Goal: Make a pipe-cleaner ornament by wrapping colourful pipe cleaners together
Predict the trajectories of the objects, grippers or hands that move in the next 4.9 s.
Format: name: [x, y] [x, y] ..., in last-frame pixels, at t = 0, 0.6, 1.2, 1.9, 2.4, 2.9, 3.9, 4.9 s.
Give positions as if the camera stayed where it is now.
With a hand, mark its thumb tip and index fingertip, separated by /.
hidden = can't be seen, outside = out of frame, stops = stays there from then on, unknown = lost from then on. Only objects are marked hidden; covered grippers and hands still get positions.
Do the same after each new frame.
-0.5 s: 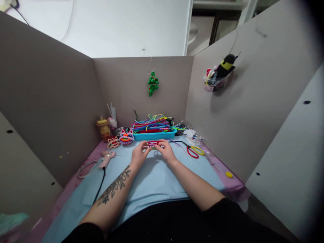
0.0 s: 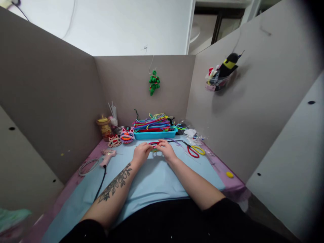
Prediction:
left hand: [152, 148]/[154, 148] [152, 146]/[151, 147] [153, 147]/[151, 151] [153, 145]/[151, 144] [153, 146]/[149, 143] [154, 146]/[145, 143] stops

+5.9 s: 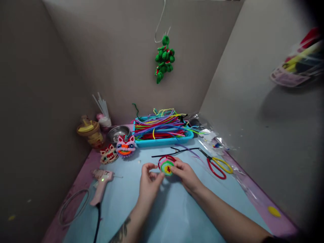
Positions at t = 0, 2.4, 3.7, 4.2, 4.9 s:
rainbow pipe-cleaner ornament with red ring: [167, 166] hidden [161, 170] [159, 166] [160, 166]
clear plastic bag of small decorations: [210, 137] [178, 95] [152, 114] stops
right hand: [170, 167]/[171, 172] [189, 103]/[183, 99] [184, 130]/[187, 126] stops

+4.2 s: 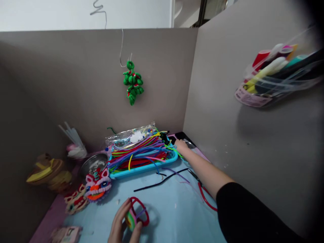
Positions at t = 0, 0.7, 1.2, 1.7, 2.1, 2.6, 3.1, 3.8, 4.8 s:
rainbow pipe-cleaner ornament with red ring: [137, 214] [139, 214] [140, 217] [138, 214] [140, 217] [142, 227] [144, 230] [149, 238] [147, 220]
clear plastic bag of small decorations: [134, 137] [134, 137] [134, 137] [134, 137] [134, 137] [134, 137] [134, 137] [134, 137] [97, 132]
long empty clear plastic sleeve: [196, 165] [196, 165] [196, 165] [196, 165] [214, 167] [216, 169] [170, 123] [128, 136] [135, 131]
smartphone with lit screen: hidden [172, 141] [174, 145] [176, 147] stops
left hand: [138, 219]/[132, 205] [141, 221]/[136, 205] [140, 224]/[135, 205] [140, 223]/[135, 205] [142, 228]/[136, 207] [144, 238]/[138, 215] [146, 242]/[142, 217] outside/[146, 226] [148, 224]/[145, 215]
right hand: [174, 145]/[177, 143] [173, 145]/[175, 141] [179, 151]/[175, 145] [182, 143]/[180, 137] [191, 163]/[190, 157] [198, 167]/[191, 163] [174, 142]/[168, 141] [125, 145]/[123, 143] [101, 133]/[101, 134]

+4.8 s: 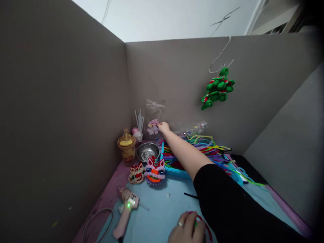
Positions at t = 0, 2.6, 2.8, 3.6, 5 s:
rainbow pipe-cleaner ornament with red ring: [202, 228] hidden [208, 234] [193, 214] [201, 219]
right hand: [159, 124]/[158, 125] [161, 124]/[165, 126] [172, 124]/[175, 124] [215, 211]/[208, 200] [253, 183]/[244, 170]

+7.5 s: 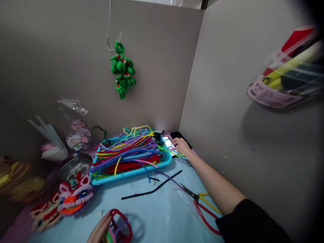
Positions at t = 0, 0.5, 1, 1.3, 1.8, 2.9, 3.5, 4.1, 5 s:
rainbow pipe-cleaner ornament with red ring: hidden [115, 234] [117, 238] [115, 234] outside [130, 218] [130, 220] [129, 216] [128, 218]
blue tray of pipe cleaners: [131, 159] [131, 159] [124, 160] stops
right hand: [179, 147]/[173, 143] [180, 147]/[177, 145] [164, 160]/[160, 152] [164, 172]/[166, 156] outside/[124, 238] [136, 228]/[134, 226] [138, 222]/[138, 221] [138, 215]/[143, 219] [134, 227]/[135, 227]

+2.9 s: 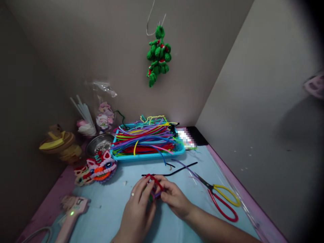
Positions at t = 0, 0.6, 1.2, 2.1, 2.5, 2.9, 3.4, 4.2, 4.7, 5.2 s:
left hand: [151, 199]/[155, 181] [152, 200]/[152, 179] [155, 199]/[146, 175] [155, 200]/[152, 178] [154, 195]/[147, 175] [153, 196]/[149, 179] [155, 201]/[152, 182] [153, 201]/[150, 185] [156, 203]/[151, 186] [158, 201]/[147, 182]
right hand: [162, 195]/[157, 194] [162, 191]/[160, 191] [161, 187]/[164, 191] [159, 195]/[158, 195] [158, 197]/[157, 198] [157, 198]/[156, 199] [160, 199]/[156, 198] [156, 196]/[157, 192] [160, 192]/[164, 187] [160, 193]/[163, 187]

